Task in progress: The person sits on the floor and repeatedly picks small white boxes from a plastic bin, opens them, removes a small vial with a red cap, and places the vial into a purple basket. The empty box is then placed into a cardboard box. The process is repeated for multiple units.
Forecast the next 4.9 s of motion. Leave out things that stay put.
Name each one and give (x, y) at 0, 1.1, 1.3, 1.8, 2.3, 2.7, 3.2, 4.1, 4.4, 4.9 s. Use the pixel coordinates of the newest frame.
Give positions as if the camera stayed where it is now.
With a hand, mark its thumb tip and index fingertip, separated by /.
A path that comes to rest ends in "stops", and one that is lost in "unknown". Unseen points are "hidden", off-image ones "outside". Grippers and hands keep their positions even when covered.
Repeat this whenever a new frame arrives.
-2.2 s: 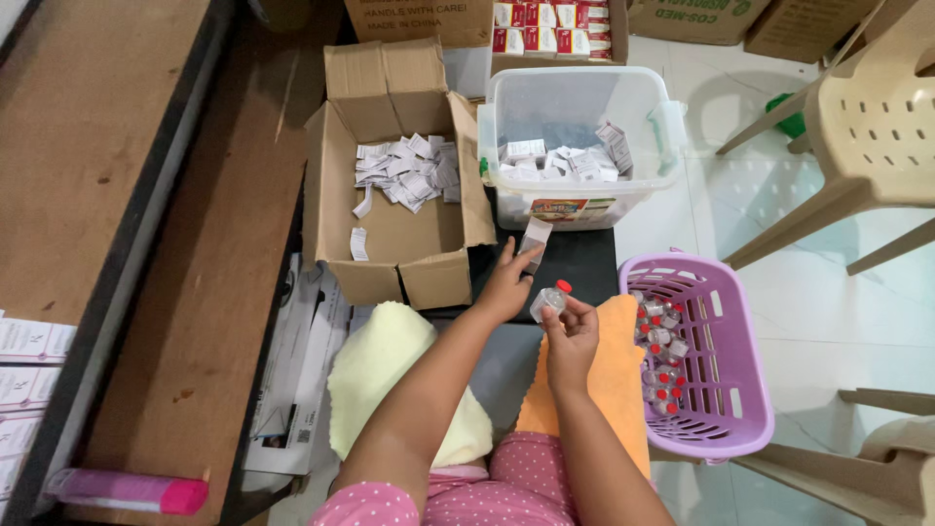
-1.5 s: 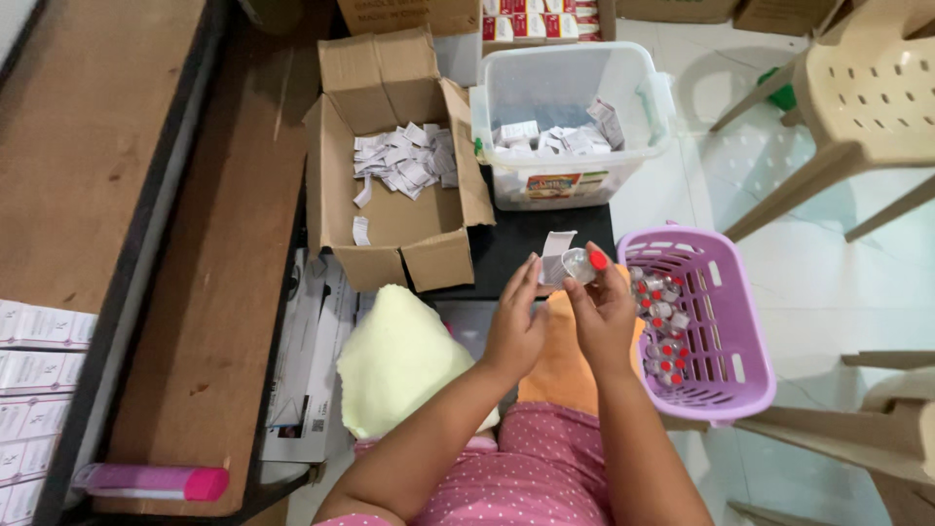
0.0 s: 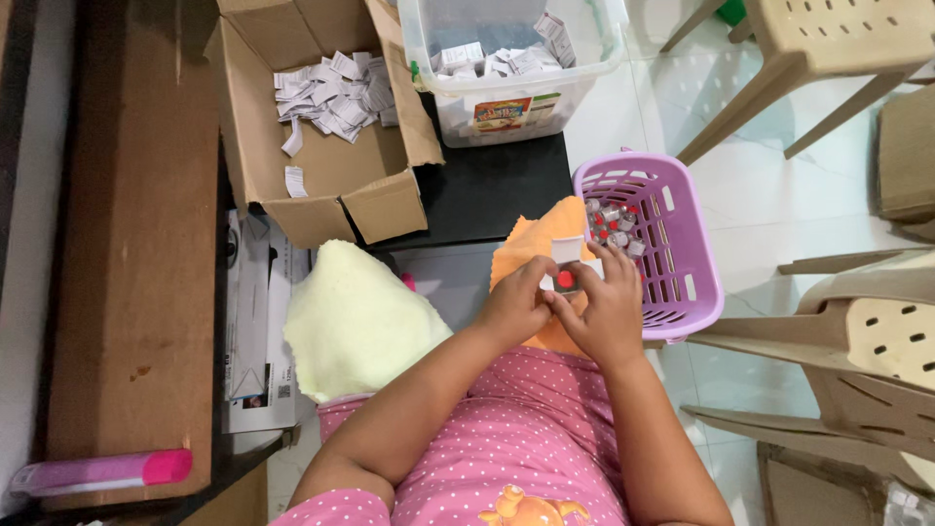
small white medicine box: (567, 273) (561, 271) (563, 273) (565, 270) (173, 221) outside outside stops
left hand: (551, 294)/(552, 269) (556, 291)/(548, 255) (558, 294)/(552, 255) (559, 288)/(559, 256) (229, 223)/(178, 196) outside (153, 158)/(112, 134) (534, 132)/(526, 128) (529, 106)/(531, 85) (459, 83)/(457, 71)
right hand: (547, 293)/(568, 267) (570, 285)/(564, 268) (571, 283)/(569, 272) (569, 289)/(564, 277) (519, 280)/(523, 277) (502, 301)/(501, 299) (488, 272)/(488, 270) (429, 291)/(426, 272) (440, 279)/(438, 255) (442, 268)/(439, 261)

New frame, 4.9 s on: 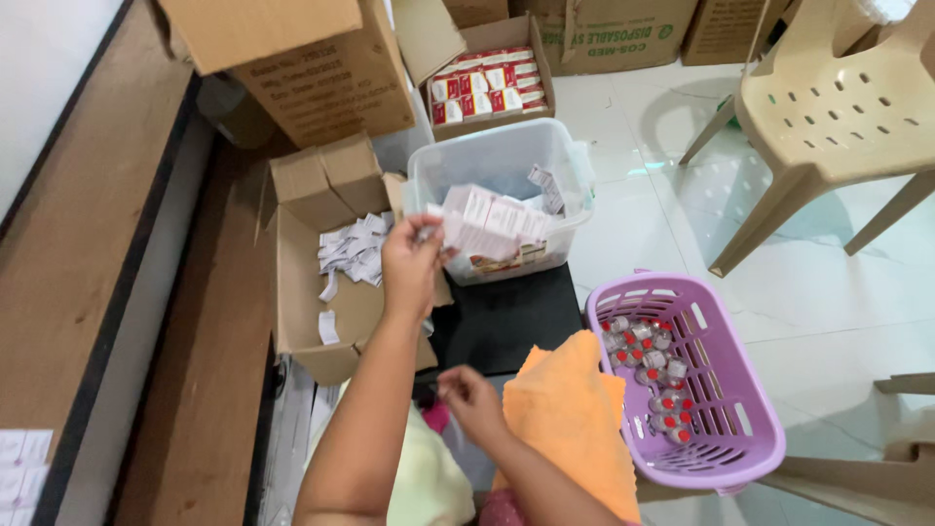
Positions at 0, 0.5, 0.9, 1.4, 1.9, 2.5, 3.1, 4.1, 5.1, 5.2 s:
small white medicine box: (489, 224) (519, 385) (515, 400) (453, 405) (466, 422) (463, 428) (454, 432) (458, 430) (451, 429) (450, 431)
left hand: (439, 231)/(437, 222) (478, 429)/(484, 432) (483, 473)/(455, 440) (446, 432)/(420, 361) (453, 428)/(438, 376) (494, 480)/(449, 393) (486, 470)/(449, 394) (484, 460)/(451, 402) (472, 460)/(446, 416) (471, 463)/(452, 424)
right hand: (442, 388)/(441, 381) (553, 367)/(525, 346) (516, 386)/(525, 344) (521, 394)/(536, 347) (478, 422)/(481, 387) (492, 432)/(492, 419) (481, 444)/(477, 415) (496, 432)/(497, 422) (473, 433)/(481, 433) (469, 437)/(478, 425)

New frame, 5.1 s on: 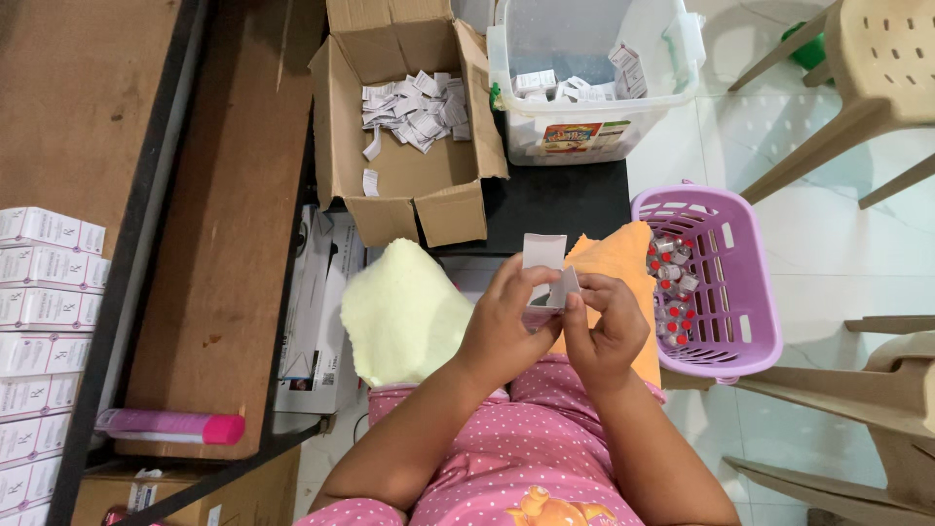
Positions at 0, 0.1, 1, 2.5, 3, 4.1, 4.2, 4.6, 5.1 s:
small white medicine box: (548, 285) (550, 285) (549, 320) (551, 278) (564, 277) (595, 250) (595, 246) (599, 247) (603, 257)
glass vial with red cap: hidden hidden hidden hidden hidden hidden hidden (661, 310) (673, 270)
left hand: (562, 316)/(552, 269) (563, 317)/(559, 276) (568, 343)/(539, 290) (555, 291)/(535, 258) (554, 297)/(531, 255) (578, 295)/(568, 254) (577, 294)/(570, 252) (583, 294)/(578, 252) (585, 289)/(598, 249)
right hand: (570, 290)/(579, 290) (568, 293)/(580, 281) (577, 302)/(576, 281) (563, 294)/(554, 260) (577, 275)/(570, 263) (654, 323)/(650, 319) (648, 339)/(646, 338) (654, 315)/(649, 311) (705, 268)/(699, 259)

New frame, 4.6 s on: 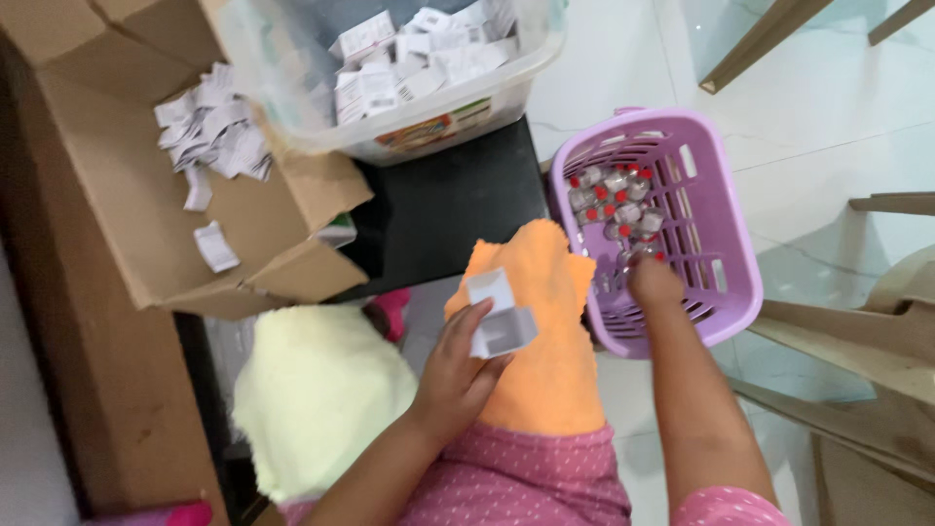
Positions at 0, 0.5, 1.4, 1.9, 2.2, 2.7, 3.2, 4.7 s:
small white medicine box: (500, 324) (484, 393) (349, 234) (355, 220) (355, 220) (355, 220) (355, 220) (390, 208)
glass vial with red cap: (643, 259) (610, 342) (450, 188) (433, 218) (417, 209) (407, 233) (412, 223) (421, 200)
folded paper leaflet: (215, 247) (215, 247) (215, 247) (221, 208) (226, 184) (374, 250) (398, 239) (411, 202)
left hand: (505, 356)/(488, 302) (493, 381)/(492, 343) (410, 263)/(384, 228) (261, 198)/(260, 193) (216, 185)/(203, 171) (394, 244)/(374, 231) (424, 244)/(393, 217) (437, 212)/(413, 182)
right hand: (634, 268)/(630, 260) (654, 343)/(647, 323) (480, 205)/(484, 189) (457, 204)/(457, 203) (447, 210)/(452, 193) (426, 220)/(427, 209) (408, 233)/(410, 194) (410, 223)/(415, 184)

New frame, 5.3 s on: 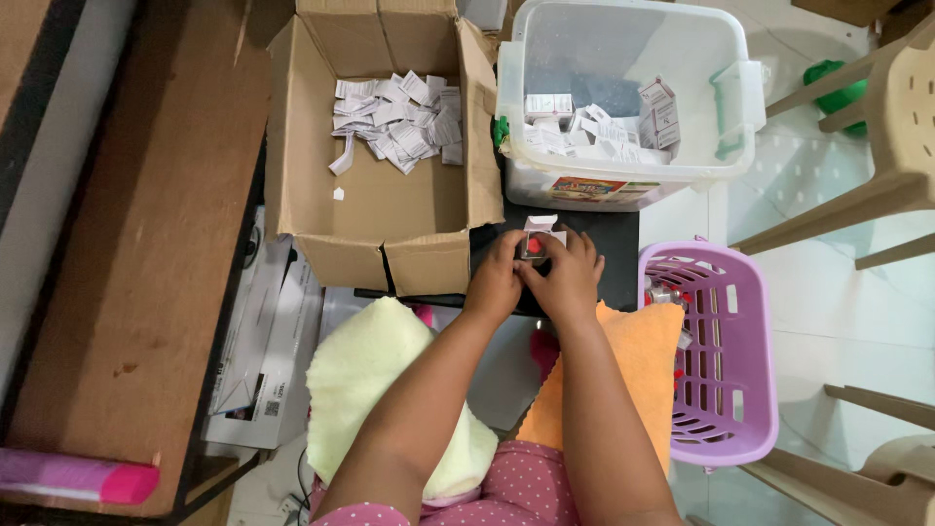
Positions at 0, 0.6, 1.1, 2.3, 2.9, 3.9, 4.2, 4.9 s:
small white medicine box: (539, 243) (542, 240) (543, 240) (539, 246) (548, 254) (528, 263) (331, 335) outside
left hand: (517, 263)/(521, 231) (519, 261)/(521, 231) (518, 260)/(523, 234) (531, 265)/(523, 234) (546, 260)/(537, 221) (544, 266)/(533, 245) (398, 305)/(364, 241) outside
right hand: (518, 268)/(538, 238) (523, 260)/(537, 232) (522, 260)/(538, 234) (547, 243)/(542, 223) (572, 232)/(557, 229) (557, 246)/(551, 244) (540, 298)/(542, 285) (527, 355)/(523, 337)

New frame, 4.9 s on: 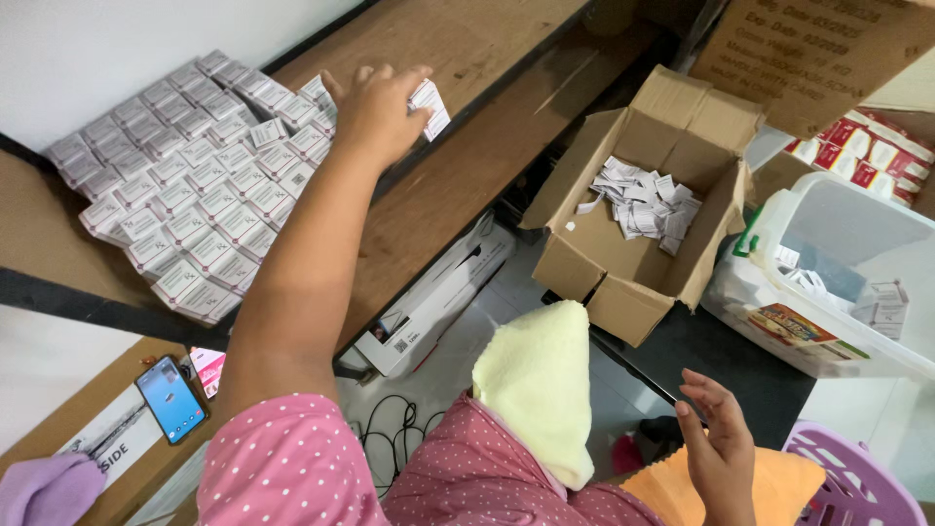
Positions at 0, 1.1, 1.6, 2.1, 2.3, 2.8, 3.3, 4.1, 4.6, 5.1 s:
small white medicine box: (427, 108) (441, 138) stops
small white medicine box: hidden hidden hidden (852, 324) (892, 303) (781, 342) (690, 402) (648, 384) (634, 378) (650, 377)
clear plastic bin: (833, 278) (833, 278) (827, 320) (848, 310) (866, 309) (877, 309) stops
left hand: (425, 117)/(426, 71) (667, 317)/(699, 291) (806, 335)/(841, 331) (833, 315)/(850, 310) (879, 267)/(898, 256) (701, 313)/(711, 315) (653, 415)/(658, 354) (661, 412)/(660, 366) (647, 375)/(638, 340) (644, 400)/(648, 350)
right hand: (680, 406)/(685, 390) (816, 381)/(840, 364) (785, 392)/(822, 383) (796, 378)/(827, 372) (807, 375)/(848, 360) (815, 407)/(846, 385) (678, 401)/(678, 390) (653, 400)/(680, 380) (633, 408)/(654, 379) (655, 400)/(666, 377)

